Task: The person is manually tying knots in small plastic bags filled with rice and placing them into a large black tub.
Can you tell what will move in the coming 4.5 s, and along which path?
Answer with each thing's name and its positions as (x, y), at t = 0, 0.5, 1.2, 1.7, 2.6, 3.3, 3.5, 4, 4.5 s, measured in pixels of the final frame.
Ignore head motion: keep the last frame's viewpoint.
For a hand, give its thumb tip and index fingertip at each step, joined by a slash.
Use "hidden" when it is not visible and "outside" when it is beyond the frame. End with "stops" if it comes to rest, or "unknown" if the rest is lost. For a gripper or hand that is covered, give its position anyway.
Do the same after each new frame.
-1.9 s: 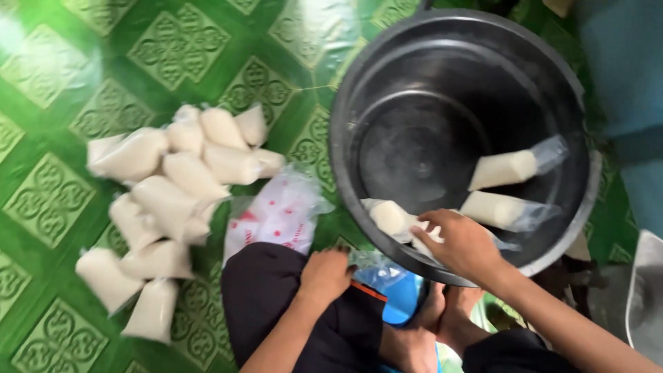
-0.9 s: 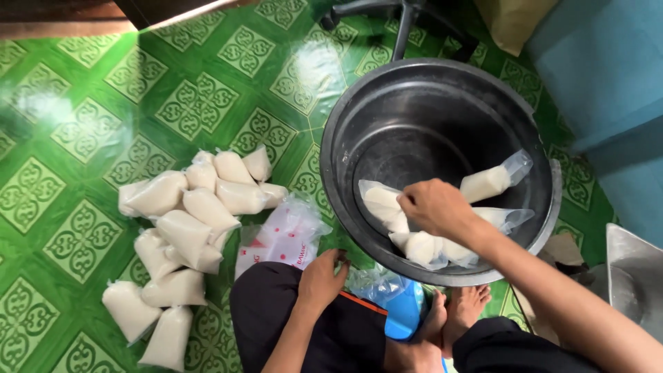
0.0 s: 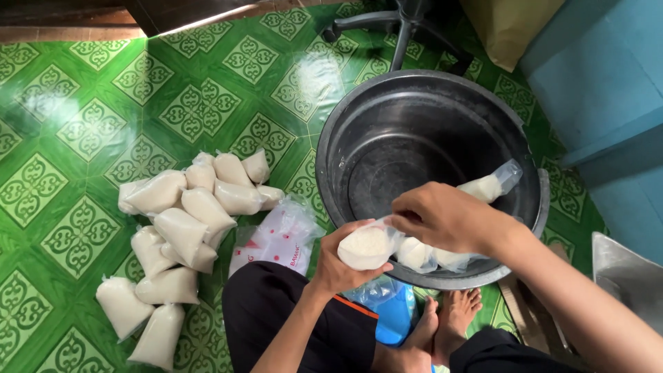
small clear plastic bag of rice: (367, 247) (372, 255) (371, 260) (368, 280) (441, 303) outside outside outside (600, 362)
left hand: (388, 267)/(370, 223) (389, 291)/(380, 239) (383, 281)/(375, 253) (387, 290)/(378, 271) (461, 318)/(456, 285) outside outside outside outside/(583, 345)
right hand: (394, 222)/(414, 230) (420, 260)/(412, 256) (405, 241)/(393, 210) (370, 240)/(395, 241) (455, 263)/(490, 271) outside outside outside outside/(636, 343)

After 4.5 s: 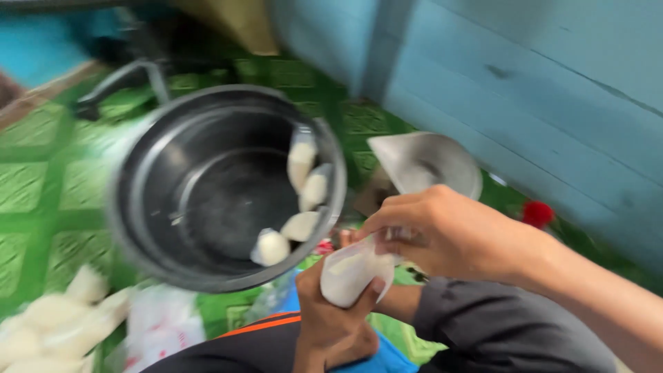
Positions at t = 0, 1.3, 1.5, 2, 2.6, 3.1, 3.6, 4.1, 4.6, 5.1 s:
small clear plastic bag of rice: (354, 273) (166, 357) (179, 335) (173, 349) (189, 343) (203, 356) outside (203, 349) (179, 332) (172, 319)
left hand: (376, 284)/(363, 258) (216, 357)/(205, 326) (205, 356)/(178, 301) (201, 362)/(179, 304) (203, 357)/(193, 322) (224, 361)/(216, 346) outside/(224, 372) (232, 349)/(205, 310) (166, 320)/(162, 318) (156, 311)/(155, 313)
right hand: (392, 252)/(362, 241) (139, 354)/(124, 363) (130, 314)/(74, 319) (168, 300)/(161, 293) (122, 338)/(127, 297) (169, 313)/(197, 299) (181, 313)/(225, 298) (177, 328)/(187, 319) (142, 313)/(198, 290) (167, 301)/(163, 267)

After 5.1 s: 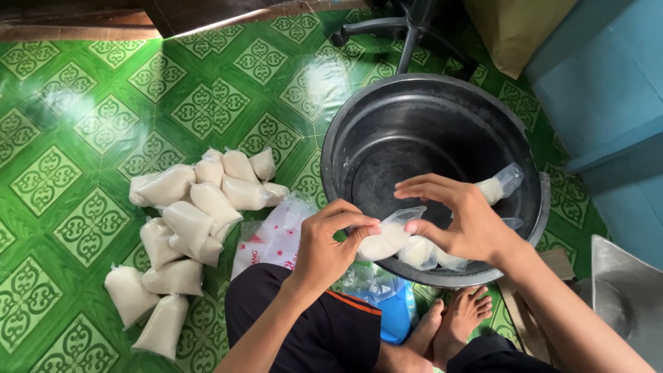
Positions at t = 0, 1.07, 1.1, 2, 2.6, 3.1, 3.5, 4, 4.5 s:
small clear plastic bag of rice: (385, 238) (379, 242) (379, 242) (383, 241) (382, 251) (383, 252) (386, 255) (398, 268) (387, 264)
left hand: (379, 223)/(377, 224) (373, 246)/(350, 220) (371, 246)/(350, 219) (330, 235)/(346, 245) (348, 249)/(356, 252) (361, 230)/(356, 243) (367, 234)/(356, 251) (358, 262)/(355, 274) (371, 268)/(351, 267)
right hand: (402, 226)/(398, 196) (404, 226)/(397, 225) (404, 226)/(397, 225) (387, 267)/(383, 210) (392, 250)/(407, 254) (395, 236)/(407, 247) (399, 239)/(411, 247) (411, 259)/(427, 262) (409, 265)/(433, 268)

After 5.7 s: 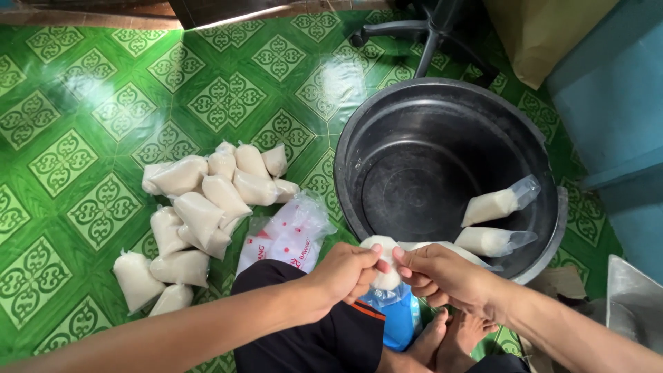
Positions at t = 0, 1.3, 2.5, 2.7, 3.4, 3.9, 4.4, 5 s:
small clear plastic bag of rice: (383, 263) (606, 228) (450, 270) (440, 261) (444, 264) (487, 173) (484, 293) (373, 244)
left hand: (376, 249)/(383, 272) (514, 244)/(545, 211) (417, 249)/(383, 249) (426, 240)/(403, 237) (429, 245)/(414, 253) (467, 226)/(455, 215) (444, 276)/(422, 285) (365, 236)/(361, 243)
right hand: (398, 251)/(413, 277) (493, 211)/(503, 218) (505, 238)/(485, 225) (484, 239)/(493, 241) (467, 262)/(493, 281) (427, 261)/(429, 277) (472, 225)/(469, 220) (403, 230)/(407, 238)

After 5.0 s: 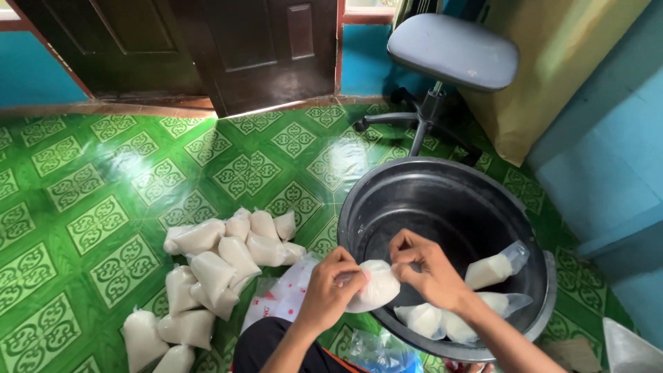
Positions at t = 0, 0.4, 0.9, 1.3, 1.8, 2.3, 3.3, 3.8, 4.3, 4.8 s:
left hand: (367, 279)/(364, 286) (368, 280)/(376, 297) (359, 280)/(369, 288) (361, 283)/(373, 286) (365, 284)/(376, 278) (367, 284)/(345, 244) (378, 282)/(378, 276) (382, 282)/(374, 280) (383, 288)/(375, 276) (378, 288)/(358, 270)
right hand: (398, 273)/(403, 281) (403, 277)/(408, 296) (402, 278)/(405, 293) (397, 276)/(390, 287) (394, 291)/(380, 281) (392, 286)/(390, 262) (392, 281)/(388, 276) (393, 280)/(381, 274) (393, 276)/(385, 269) (405, 300)/(385, 284)

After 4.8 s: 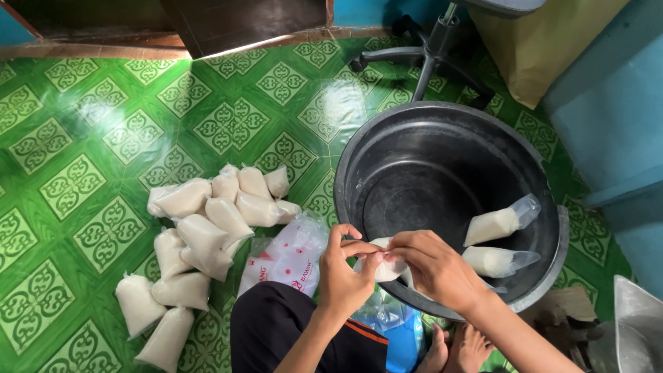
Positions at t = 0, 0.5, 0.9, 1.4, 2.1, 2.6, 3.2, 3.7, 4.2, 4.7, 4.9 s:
left hand: (382, 257)/(360, 239) (383, 265)/(369, 256) (387, 275)/(378, 245) (387, 267)/(375, 267) (393, 286)/(376, 272) (377, 277)/(371, 274) (380, 277)/(365, 284) (378, 276)/(378, 275) (390, 263)/(380, 258) (390, 257)/(370, 233) (389, 259)/(372, 231)
right hand: (410, 269)/(390, 254) (399, 276)/(391, 263) (395, 280)/(397, 276) (410, 277)/(407, 274) (408, 276)/(397, 273) (411, 279)/(398, 273) (423, 266)/(412, 262) (404, 265)/(411, 266) (391, 254)/(392, 263) (396, 256)/(390, 249) (397, 258)/(385, 251)

